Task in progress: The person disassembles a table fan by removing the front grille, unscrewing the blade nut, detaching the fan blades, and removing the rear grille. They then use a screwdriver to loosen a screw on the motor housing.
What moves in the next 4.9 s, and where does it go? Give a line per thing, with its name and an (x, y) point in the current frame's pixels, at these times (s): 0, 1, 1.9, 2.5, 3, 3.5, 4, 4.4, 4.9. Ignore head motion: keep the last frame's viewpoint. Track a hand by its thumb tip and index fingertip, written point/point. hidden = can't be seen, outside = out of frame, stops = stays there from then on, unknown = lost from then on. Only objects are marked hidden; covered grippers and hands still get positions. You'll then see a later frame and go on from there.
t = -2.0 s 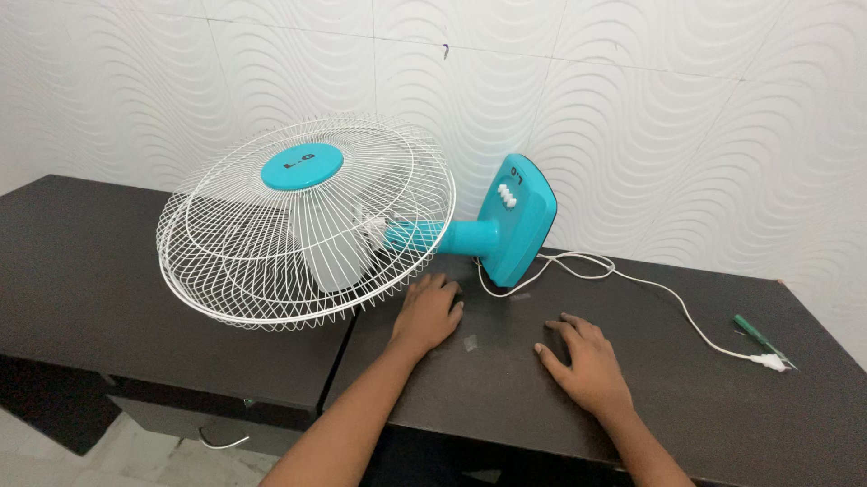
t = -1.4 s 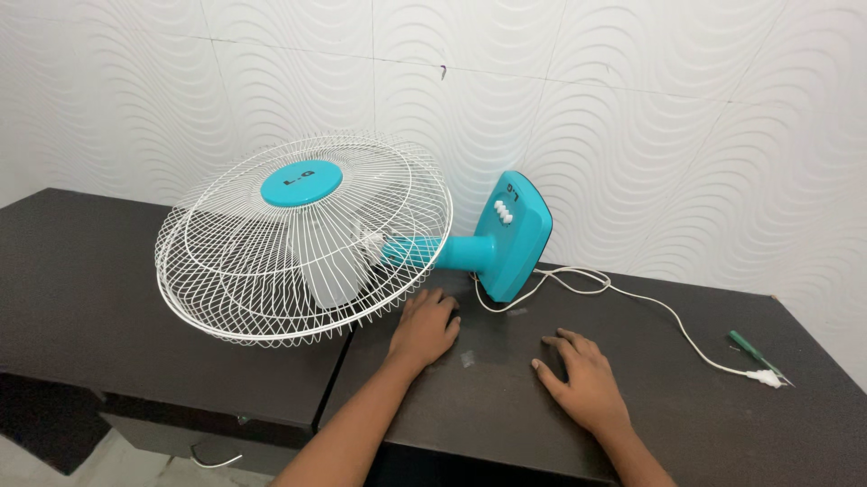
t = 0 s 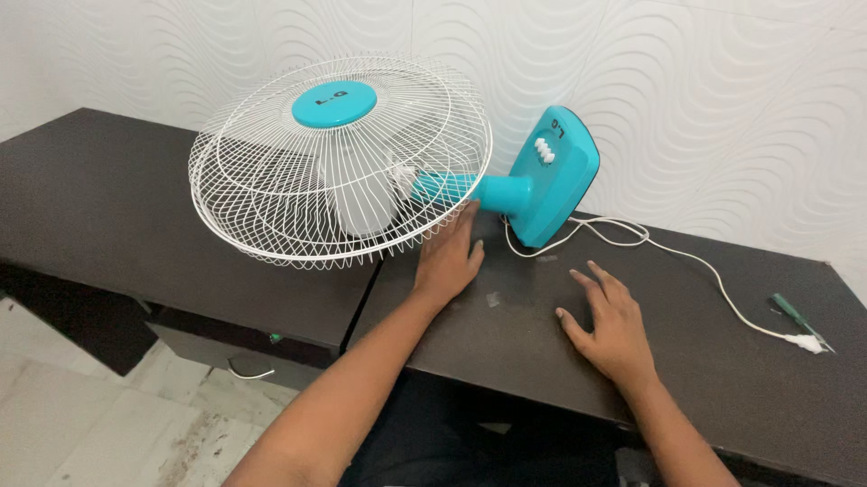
white wire front grille with teal center cap: (336, 122) (336, 122) (342, 114) (316, 60) outside outside (75, 119) (142, 176) (141, 185)
teal table fan body with rear grille: (451, 189) (451, 189) (451, 189) (451, 189) (451, 189) (434, 193) (461, 192) (471, 190) (481, 196)
left hand: (480, 245)/(472, 201) (467, 252)/(471, 216) (383, 260)/(391, 132) (380, 230)/(332, 83) (301, 155)/(129, 61) outside (22, 219)/(2, 227) (84, 216)/(72, 243) (207, 176)/(162, 145)
right hand: (561, 313)/(577, 272) (504, 238)/(512, 196) (430, 216)/(479, 154) (383, 193)/(422, 111) (235, 172)/(171, 41) (256, 251)/(210, 153) (347, 271)/(323, 218) (369, 275)/(357, 219) (420, 282)/(439, 233)

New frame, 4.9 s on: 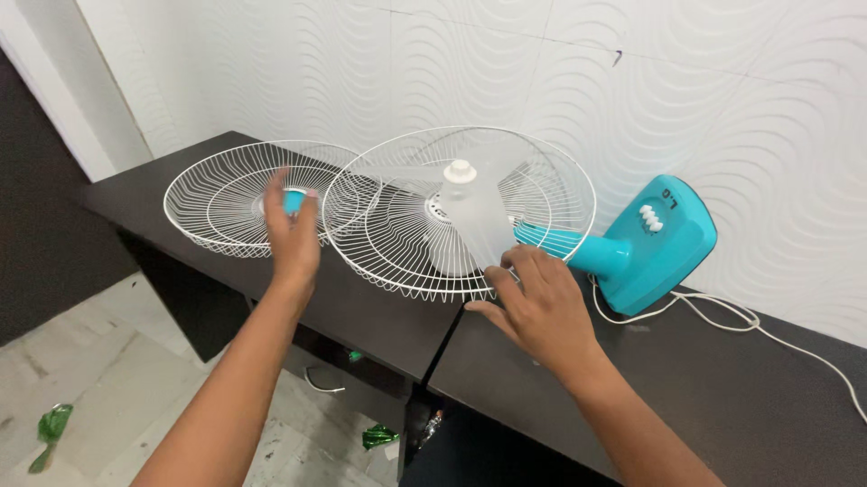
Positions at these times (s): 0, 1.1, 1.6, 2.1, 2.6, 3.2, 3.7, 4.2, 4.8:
white wire front grille with teal center cap: (275, 198) (275, 198) (275, 198) (263, 199) (326, 219) stops
teal table fan body with rear grille: (535, 241) (627, 282) (627, 284) (636, 280) (635, 279) (628, 277) (641, 278) stops
translucent three-blade fan propeller: (462, 191) (462, 191) (462, 191) (462, 191) (462, 191) (462, 191) (554, 234) stops
white plastic blade nut: (461, 170) (461, 170) (461, 170) (461, 170) (461, 170) (461, 170) (461, 170) (556, 213) (552, 214)
left hand: (313, 202)/(286, 176) (501, 279)/(504, 217) (526, 267)/(536, 222) (322, 223)/(306, 214) (389, 251)/(392, 252) (478, 208)/(484, 190) (561, 261)/(558, 191) (559, 260)/(568, 167) (557, 262)/(565, 166)
right hand: (470, 308)/(492, 267) (593, 380)/(620, 364) (612, 387)/(634, 368) (617, 382)/(648, 365) (612, 377)/(647, 361) (591, 366)/(636, 351) (574, 230)/(593, 210) (540, 217)/(551, 199) (540, 216)/(547, 196)

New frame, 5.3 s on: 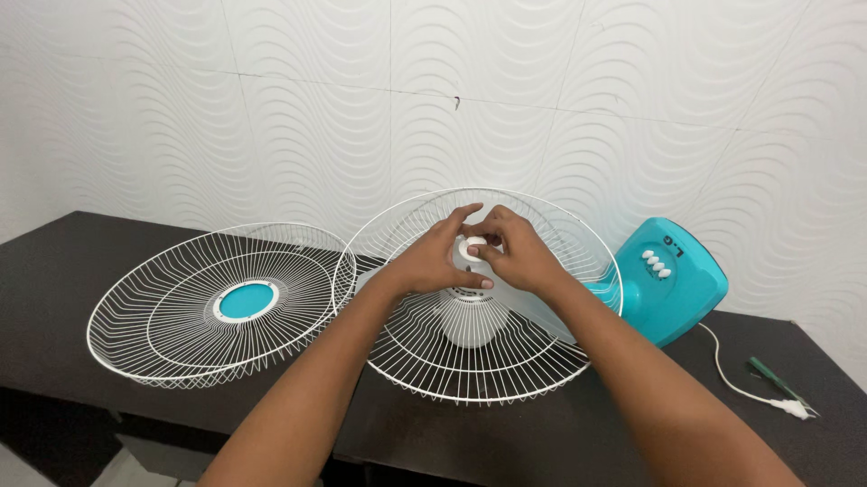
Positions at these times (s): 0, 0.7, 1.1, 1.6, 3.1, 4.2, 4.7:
left hand: (489, 293)/(479, 204) (489, 293)/(477, 201) (488, 294)/(477, 202) (489, 297)/(479, 202) (468, 240)/(474, 221) (474, 254)/(467, 238) (471, 253)/(466, 238)
right hand: (471, 250)/(466, 235) (464, 254)/(479, 240) (464, 253)/(469, 234) (461, 249)/(491, 247) (487, 255)/(483, 233) (495, 247)/(493, 238) (496, 258)/(483, 238)

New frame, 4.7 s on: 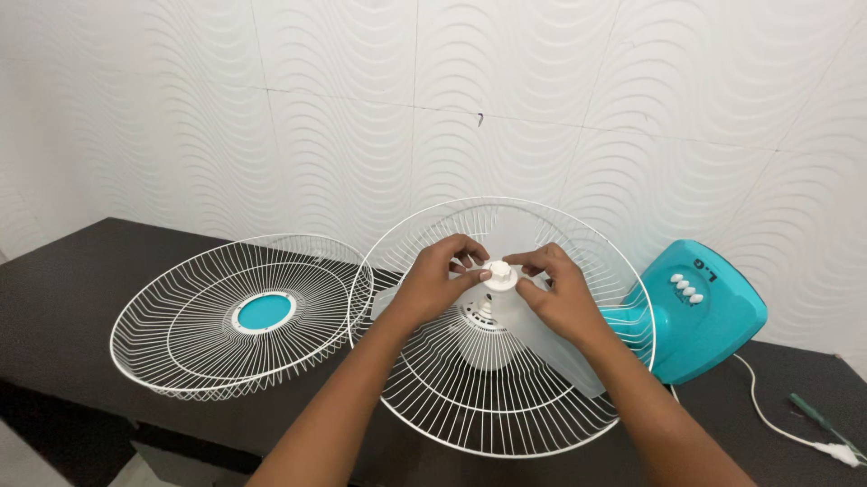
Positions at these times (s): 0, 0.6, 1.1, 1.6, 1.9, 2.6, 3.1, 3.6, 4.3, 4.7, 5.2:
left hand: (491, 277)/(486, 261) (492, 290)/(476, 275) (495, 300)/(487, 268) (495, 305)/(482, 267) (494, 301)/(487, 265) (496, 303)/(485, 268) (495, 306)/(485, 264) (502, 296)/(501, 254) (497, 299)/(495, 269) (491, 285)/(485, 258) (495, 293)/(493, 264)
right hand: (517, 283)/(504, 261) (521, 286)/(514, 276) (523, 295)/(514, 286) (526, 293)/(514, 276) (525, 295)/(516, 283) (526, 294)/(516, 281) (528, 296)/(506, 269) (528, 289)/(518, 269) (525, 289)/(510, 267) (525, 288)/(518, 276) (524, 291)/(513, 282)

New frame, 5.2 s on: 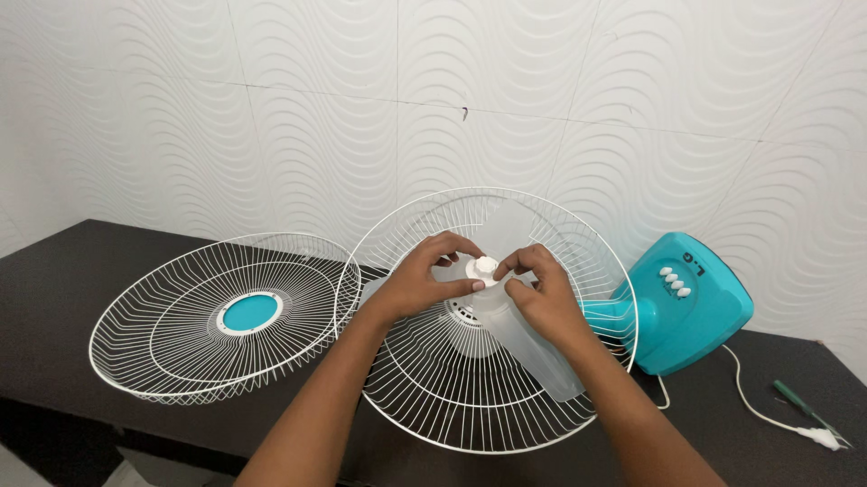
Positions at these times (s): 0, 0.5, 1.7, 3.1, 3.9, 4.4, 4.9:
teal table fan body with rear grille: (581, 315) (581, 315) (581, 315) (540, 321) (565, 325) (583, 319) (583, 319)
translucent three-blade fan propeller: (488, 294) (486, 293) (480, 305) (480, 305) (480, 305) (480, 305) (503, 318)
white plastic blade nut: (484, 269) (484, 266) (478, 256) (260, 328) (265, 331) stops
left hand: (482, 289)/(480, 260) (473, 267)/(477, 256) (479, 273)/(473, 233) (261, 330)/(252, 323) (301, 285)/(289, 274) (470, 325)/(460, 280) (507, 312)/(486, 280)
right hand: (511, 286)/(500, 278) (510, 286)/(500, 272) (478, 276)/(483, 253) (337, 294)/(348, 275) (359, 290)/(357, 270) (512, 291)/(507, 268) (531, 309)/(565, 282)

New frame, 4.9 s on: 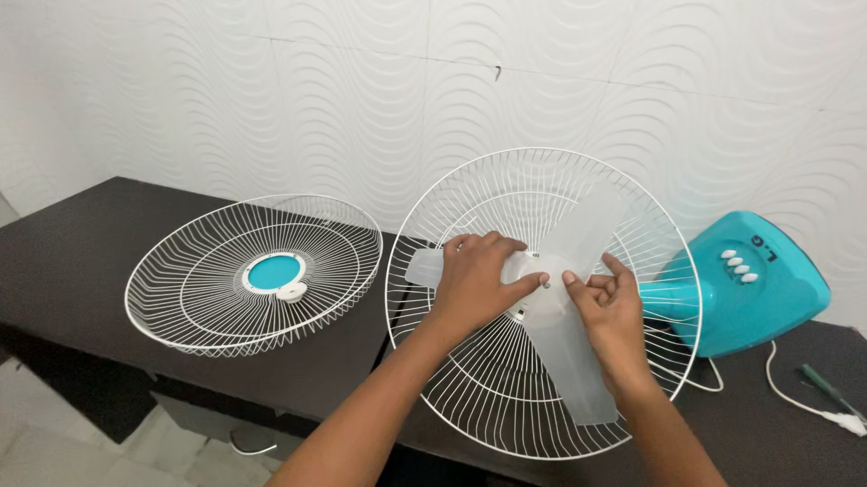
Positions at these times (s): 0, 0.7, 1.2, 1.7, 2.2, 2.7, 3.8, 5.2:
translucent three-blade fan propeller: (542, 285) (548, 273) (547, 273) (546, 271) (550, 269) (550, 269) (549, 265) (423, 219)
left hand: (543, 282)/(521, 248) (541, 279)/(527, 254) (541, 278)/(526, 254) (540, 277)/(523, 252) (542, 277)/(523, 252) (542, 275)/(523, 249) (541, 311)/(522, 236) (439, 253)/(386, 194)
right hand: (567, 280)/(604, 256) (551, 276)/(572, 257) (549, 277)/(569, 259) (547, 275)/(545, 273) (550, 279)/(547, 271) (552, 276)/(544, 270) (551, 266)/(548, 276) (540, 274)/(547, 262)

